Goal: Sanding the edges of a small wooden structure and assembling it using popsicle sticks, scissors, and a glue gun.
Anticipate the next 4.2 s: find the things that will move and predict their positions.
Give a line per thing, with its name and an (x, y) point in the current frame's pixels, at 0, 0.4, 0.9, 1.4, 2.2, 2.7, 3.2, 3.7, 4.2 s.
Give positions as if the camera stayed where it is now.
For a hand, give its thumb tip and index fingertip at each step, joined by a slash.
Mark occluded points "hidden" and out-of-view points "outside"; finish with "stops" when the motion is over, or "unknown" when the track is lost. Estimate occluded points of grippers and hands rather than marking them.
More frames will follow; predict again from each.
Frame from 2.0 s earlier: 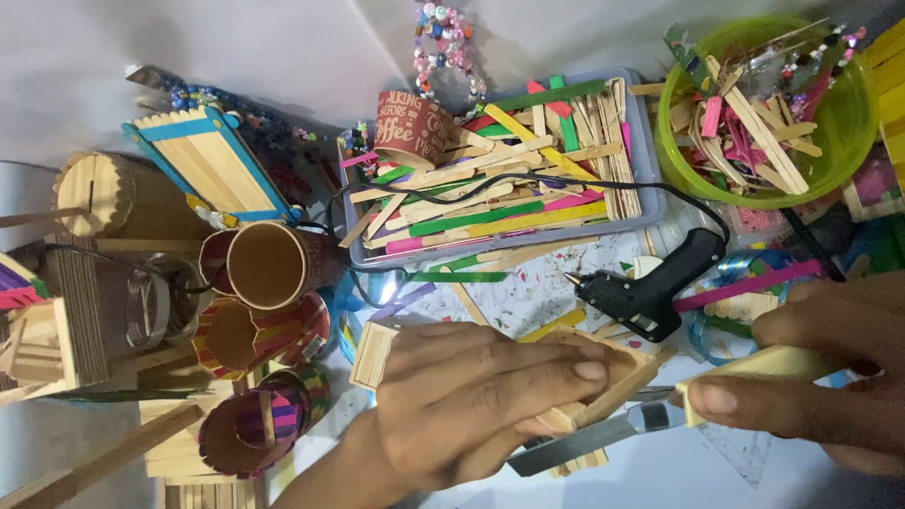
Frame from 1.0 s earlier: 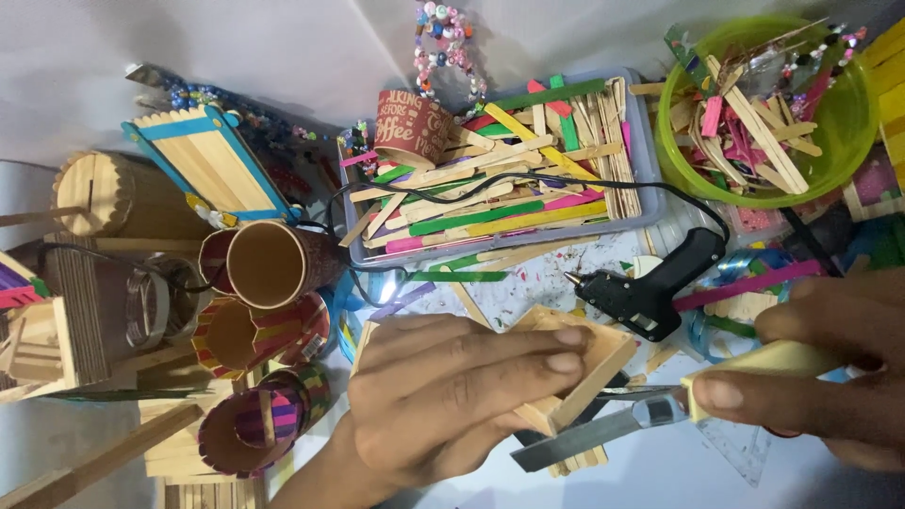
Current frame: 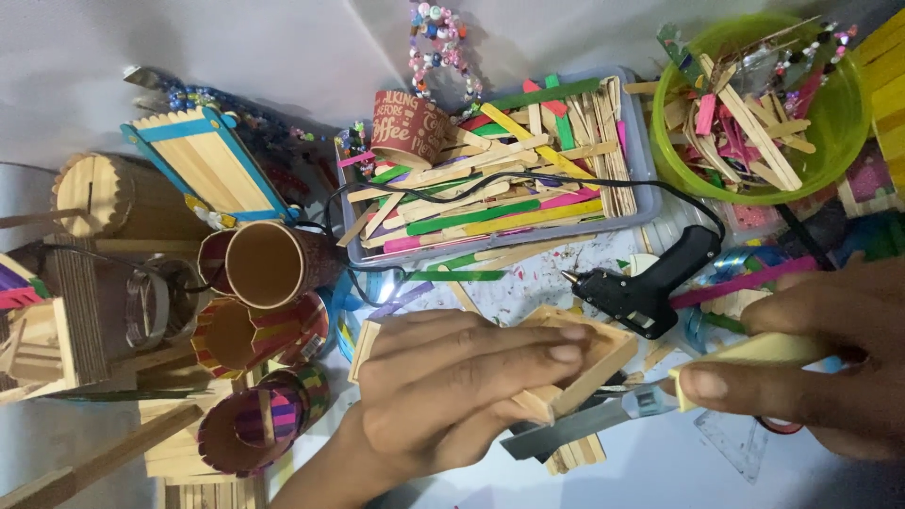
yellow utility knife: (686, 387) (688, 385) (684, 381) (679, 391) (679, 379) (677, 312) (626, 347) (599, 367) (627, 324)
small wooden box with protruding stick: (577, 365) (583, 370) (596, 366) (582, 369) (594, 365) (583, 321) (607, 328) (606, 339) (605, 372)
left hand: (528, 406)/(567, 352) (526, 413)/(570, 358) (534, 408)/(581, 357) (525, 406)/(568, 352) (528, 398)/(585, 359) (579, 360)/(571, 326) (583, 351)/(615, 324) (567, 371)/(619, 349) (594, 390)/(618, 362)
right hand: (744, 394)/(696, 375) (770, 389)/(689, 369) (761, 384)/(690, 369) (788, 407)/(690, 378) (765, 392)/(684, 366) (658, 359)/(650, 268) (652, 336)/(623, 341) (645, 356)/(620, 341) (657, 338)/(648, 332)

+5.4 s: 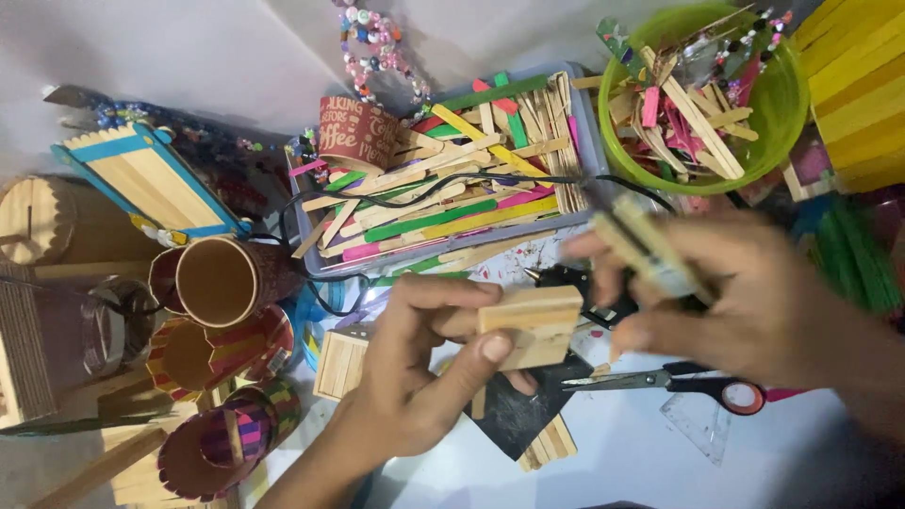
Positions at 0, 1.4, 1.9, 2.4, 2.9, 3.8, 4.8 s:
yellow utility knife: (646, 249) (600, 235) (595, 264) (616, 300) (779, 240) (554, 487) (600, 276)
small wooden box with protruding stick: (530, 328) (568, 359) (542, 359) (509, 314) (434, 264) (409, 289) (362, 304)
flat popsicle stick panel: (547, 444) (547, 444) (547, 444) (547, 444) (547, 444) (528, 432) (504, 335)
left hand: (496, 350)/(486, 304) (529, 404)/(539, 386) (539, 415)/(502, 374) (532, 362)/(500, 299) (452, 302)/(420, 252) (382, 294)/(395, 291) (317, 314)/(350, 271)
right hand: (618, 338)/(574, 259) (583, 303)/(546, 280) (569, 316)/(558, 276) (588, 355)/(591, 299) (694, 283)/(656, 247) (577, 447)/(551, 435) (576, 305)/(554, 262)

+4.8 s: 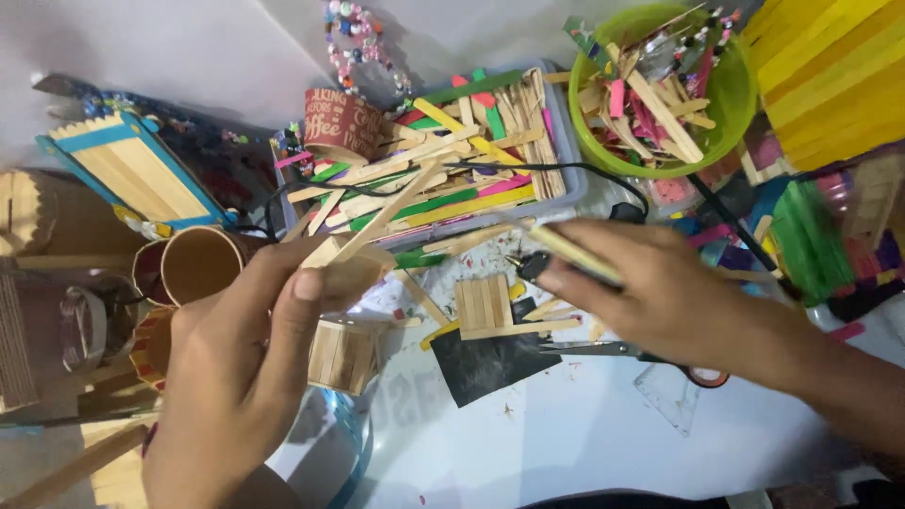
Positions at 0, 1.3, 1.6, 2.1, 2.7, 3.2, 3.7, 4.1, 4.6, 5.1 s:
yellow utility knife: (573, 254) (588, 339) (546, 334) (569, 295) (577, 322) (548, 342) (537, 322) stops
small wooden box with protruding stick: (346, 274) (483, 289) (484, 292) (483, 286) (485, 295) (482, 298) (488, 291) stops
black glue gun: (580, 254) (580, 254) (580, 254) (577, 251) (584, 236) stops
left hand: (304, 281)/(335, 245) (452, 299)/(482, 264) (438, 314)/(484, 262) (470, 305)/(485, 272) (470, 323)/(486, 282) (462, 322)/(491, 281) (455, 304)/(486, 266) (468, 301)/(489, 266) stops
right hand: (551, 281)/(531, 245) (634, 350)/(580, 310) (592, 332)/(554, 311) (579, 318)/(583, 277) (621, 332)/(580, 300) (590, 348)/(543, 323) (587, 343)/(541, 314) (587, 331)/(537, 306) (584, 327)/(530, 306) (597, 326)/(531, 306)

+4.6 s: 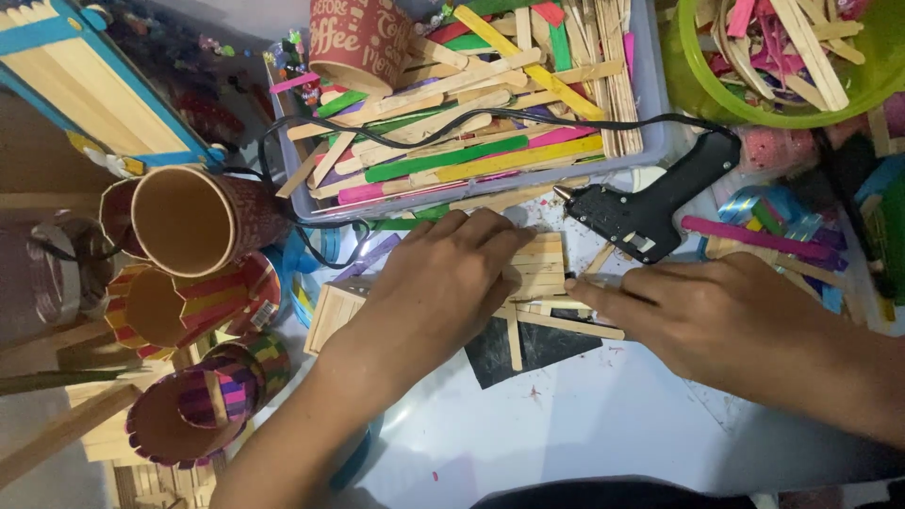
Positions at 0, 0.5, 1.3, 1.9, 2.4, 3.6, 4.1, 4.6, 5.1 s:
right hand: (634, 312)/(573, 284) (648, 312)/(574, 284) (651, 322)/(571, 293) (647, 321)/(574, 295) (641, 323)/(571, 291) (648, 326)/(579, 291) (652, 328)/(582, 291) (640, 329)/(571, 300) (637, 325)/(568, 293)

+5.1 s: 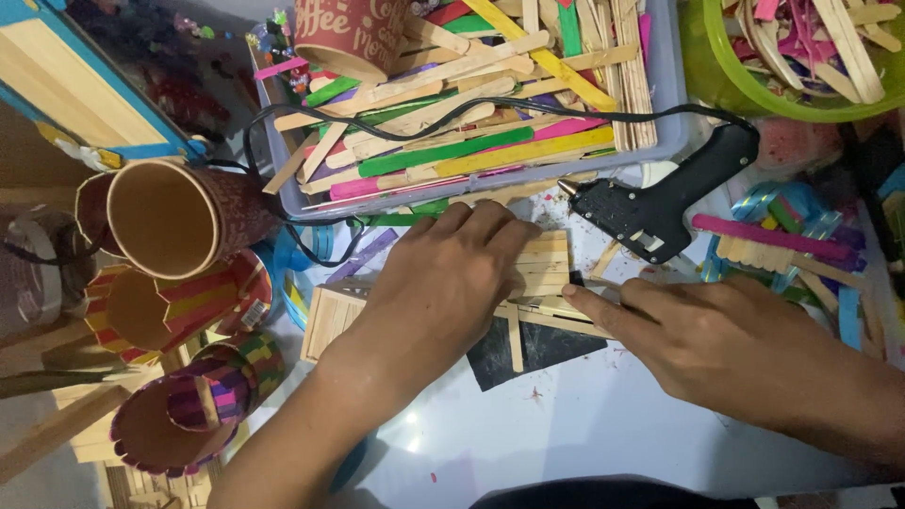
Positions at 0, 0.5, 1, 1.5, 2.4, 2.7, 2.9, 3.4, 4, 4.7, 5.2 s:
yellow utility knife: (566, 307) (573, 306) (564, 308) (567, 306) (570, 308) (563, 306) (567, 306) (584, 308) (567, 305) (566, 307) (575, 308)
right hand: (643, 326)/(572, 293) (655, 333)/(584, 294) (647, 333)/(575, 301) (653, 331)/(572, 294) (659, 337)/(582, 297) (644, 328)/(571, 293) (654, 328)/(575, 293) (670, 336)/(603, 290) (648, 332)/(577, 293) (651, 336)/(576, 297) (666, 335)/(588, 295)

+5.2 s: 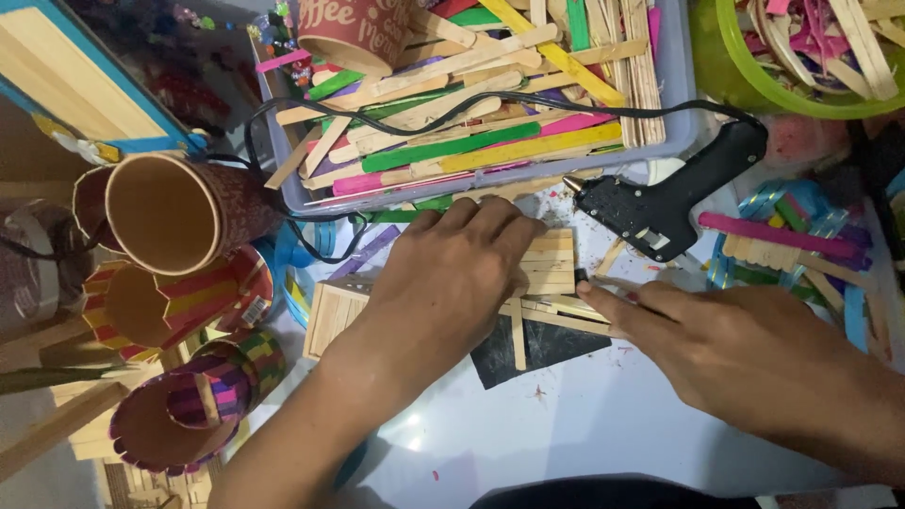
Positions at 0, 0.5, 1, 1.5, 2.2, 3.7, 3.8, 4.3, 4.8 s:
yellow utility knife: (578, 307) (570, 315) (573, 306) (579, 309) (579, 306) (684, 337) stops
small wooden box with protruding stick: (542, 262) (541, 263) (540, 261) (541, 261) (540, 261) (575, 346) (577, 339) (576, 347) (574, 369)
left hand: (509, 264)/(525, 235) (508, 270)/(528, 233) (511, 270)/(528, 232) (507, 269)/(529, 229) (510, 276)/(529, 230) (594, 407)/(532, 337) (593, 398)/(533, 332) (590, 400)/(536, 330) (590, 431)/(534, 349)
right hand: (670, 334)/(592, 294) (651, 336)/(577, 293) (660, 333)/(584, 290) (668, 335)/(593, 296) (672, 329)/(594, 290) (722, 390)/(702, 382) (730, 386)/(702, 383) (733, 376)/(713, 403) (692, 378)/(690, 394)

